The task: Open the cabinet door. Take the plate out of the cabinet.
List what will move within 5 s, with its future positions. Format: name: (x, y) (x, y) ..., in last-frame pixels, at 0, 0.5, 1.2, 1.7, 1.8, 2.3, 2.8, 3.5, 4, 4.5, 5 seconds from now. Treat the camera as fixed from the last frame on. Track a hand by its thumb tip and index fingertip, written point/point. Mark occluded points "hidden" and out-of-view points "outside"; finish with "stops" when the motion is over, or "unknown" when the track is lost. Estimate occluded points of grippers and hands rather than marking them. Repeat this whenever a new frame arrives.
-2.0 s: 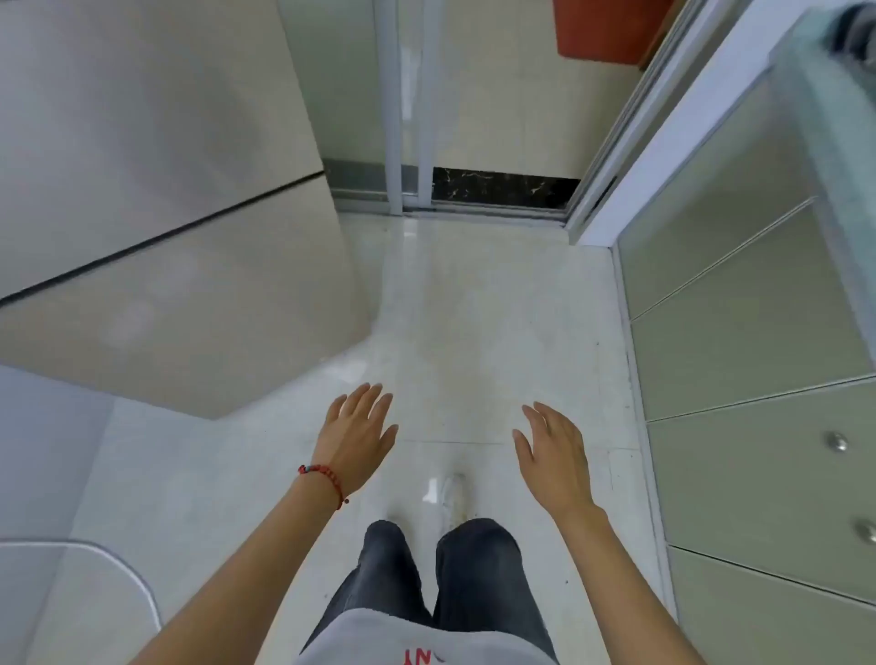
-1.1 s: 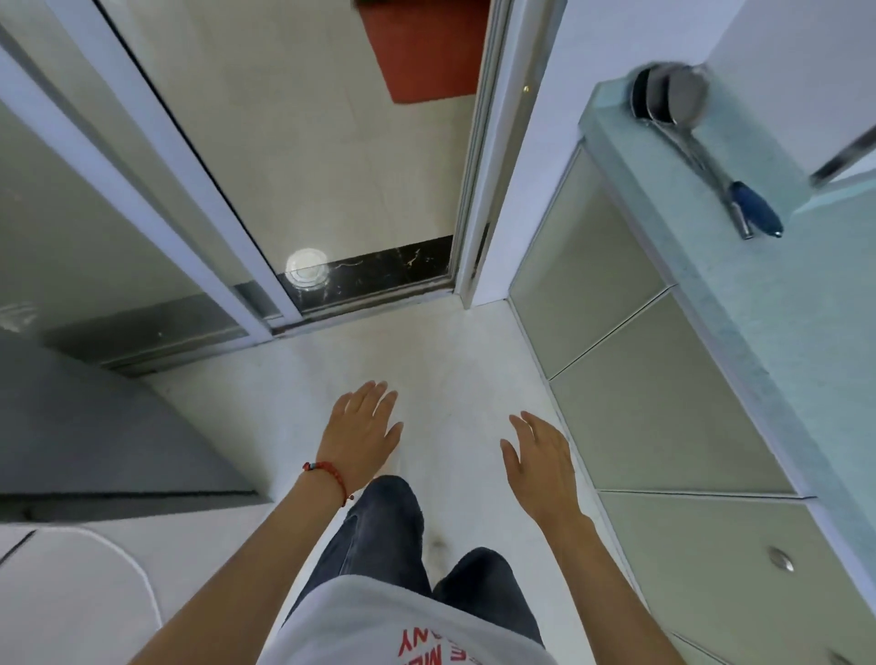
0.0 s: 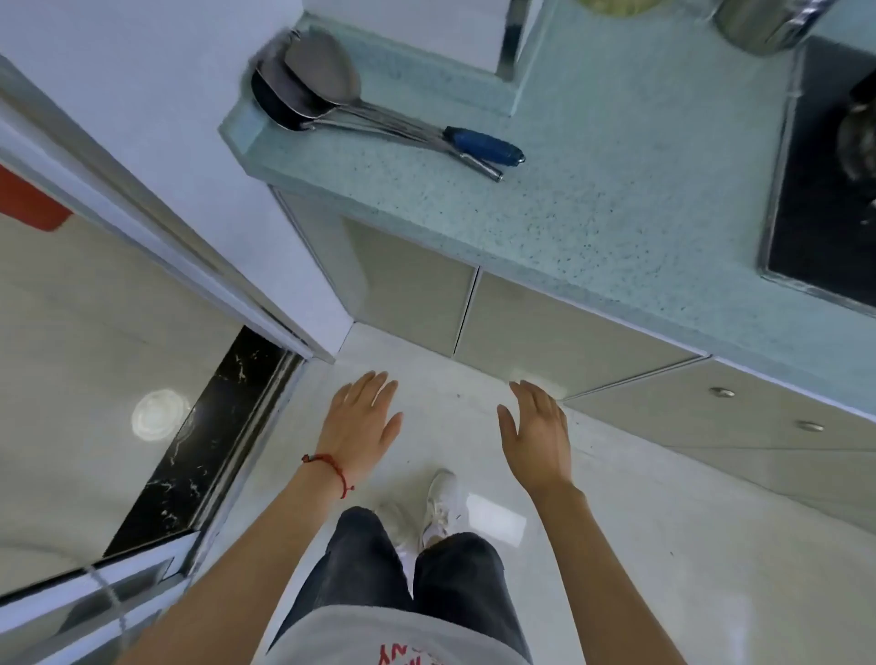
grey-green cabinet door: (408, 291) (408, 291) (413, 282) (407, 288) (402, 288) (346, 285) (320, 303) (314, 306) (317, 310) (316, 309) (295, 306)
grey-green cabinet door: (568, 336) (568, 336) (580, 349) (579, 353) (578, 357) (579, 391) (586, 418) (603, 450) (606, 450) (636, 462) (649, 468)
left hand: (398, 409)/(392, 376) (440, 299)/(441, 291) (460, 259)/(464, 244) (451, 275)/(449, 273) (443, 288)/(441, 286) (384, 340)/(381, 340) (306, 375)/(305, 373) (280, 389)/(277, 390) (277, 397)/(267, 403) (262, 408)/(264, 381) (238, 417)/(241, 385)
right hand: (505, 406)/(514, 384) (508, 323)/(514, 307) (511, 288)/(517, 274) (500, 307)/(505, 301) (498, 320)/(504, 316) (510, 400)/(511, 407) (547, 472)/(544, 480) (614, 549)/(611, 552) (627, 583)/(619, 579) (583, 579)/(610, 553) (493, 502)/(506, 472)

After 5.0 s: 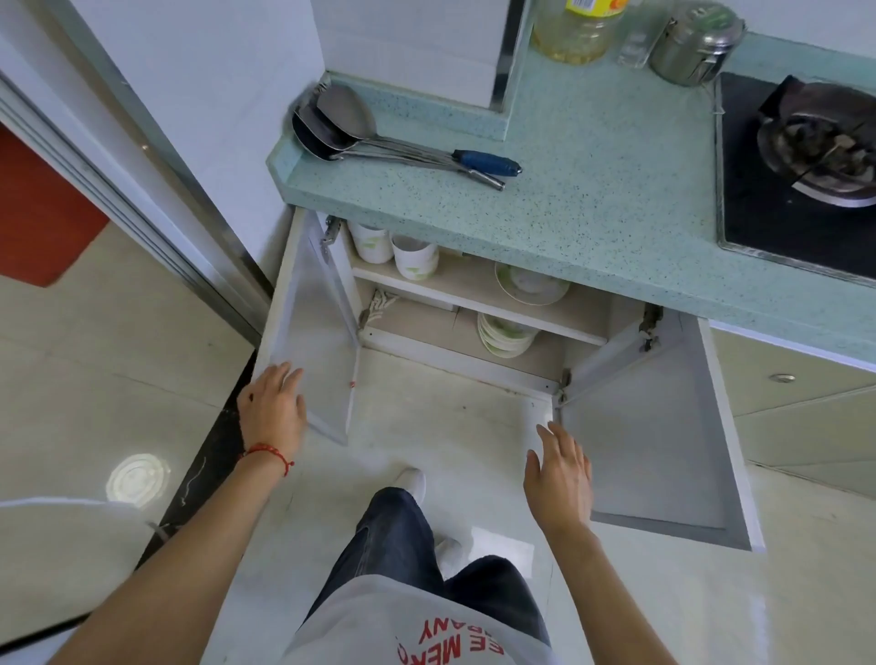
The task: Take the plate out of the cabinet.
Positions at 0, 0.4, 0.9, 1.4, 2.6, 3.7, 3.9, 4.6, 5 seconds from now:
grey-green cabinet door: (312, 326) (398, 352) stops
white plate with green leaf pattern: (508, 326) (508, 326) (508, 326) (508, 326) (509, 316) (510, 320) (509, 323) (506, 339) (505, 347)
left hand: (296, 405)/(296, 377) (362, 384)/(355, 361) (425, 358)/(423, 341) (463, 357)/(460, 343) (483, 326)/(481, 317) (487, 330)/(486, 319) (487, 334)/(485, 321) (481, 332)/(479, 326) (478, 338)/(479, 332)
right hand: (534, 453)/(540, 428) (511, 421)/(518, 397) (511, 383)/(521, 367) (524, 371)/(532, 361) (517, 337)/(525, 333) (521, 339)/(526, 332) (522, 341)/(526, 335) (527, 356)/(532, 344) (528, 358)/(532, 349)

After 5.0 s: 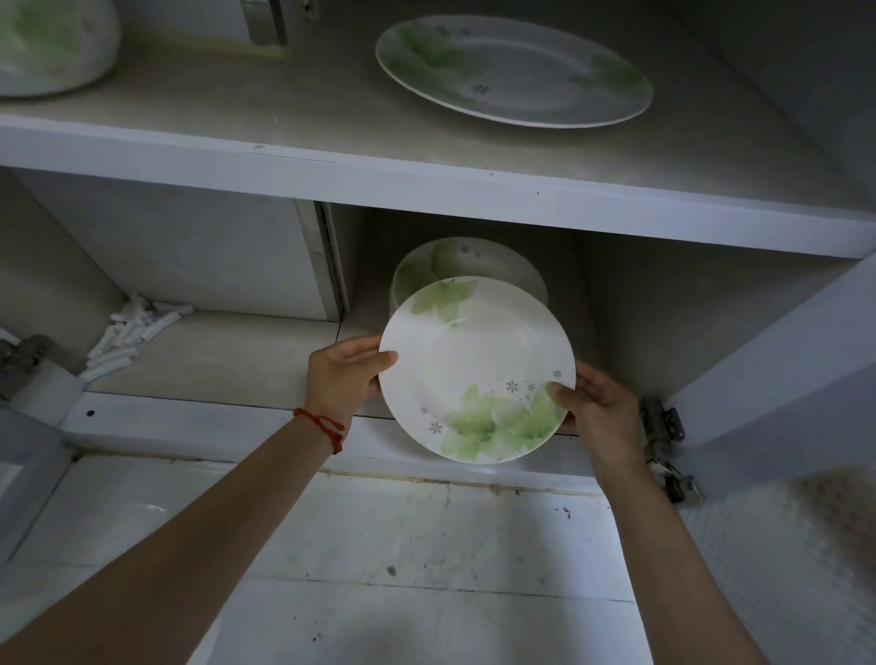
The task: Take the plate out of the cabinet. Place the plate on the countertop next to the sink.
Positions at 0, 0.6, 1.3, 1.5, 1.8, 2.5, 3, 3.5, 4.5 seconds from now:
white plate with green leaf pattern: (476, 369) (450, 440) hidden hidden hidden hidden hidden hidden hidden
left hand: (394, 356)/(392, 338) (338, 448)/(335, 418) unknown
right hand: (548, 388)/(553, 357) (555, 461)/(557, 422) unknown

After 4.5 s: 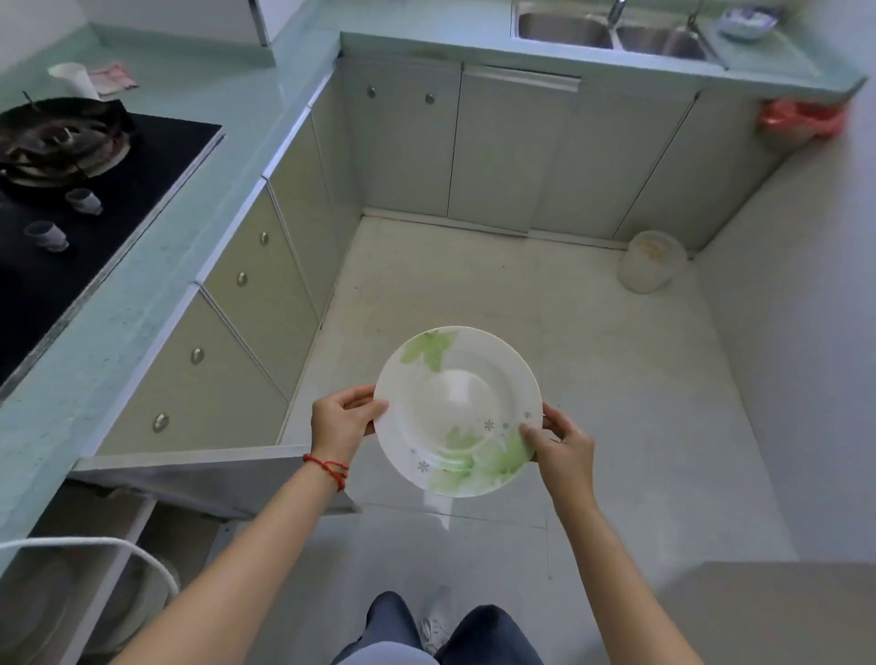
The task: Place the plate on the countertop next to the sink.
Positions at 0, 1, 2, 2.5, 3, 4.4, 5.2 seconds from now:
white plate with green leaf pattern: (458, 410) (512, 242) (526, 140) (489, 79) (484, 47) (446, 11) (445, 13)
left hand: (384, 404)/(381, 389) (458, 236)/(455, 228) (486, 139)/(481, 135) (454, 80)/(451, 75) (452, 48)/(450, 43) (420, 15)/(416, 16) (421, 13)/(416, 14)
right hand: (524, 431)/(524, 405) (559, 256)/(564, 236) (564, 144)/(563, 132) (522, 85)/(522, 69) (513, 51)/(513, 40) (469, 10)/(468, 0) (469, 11)/(470, 8)

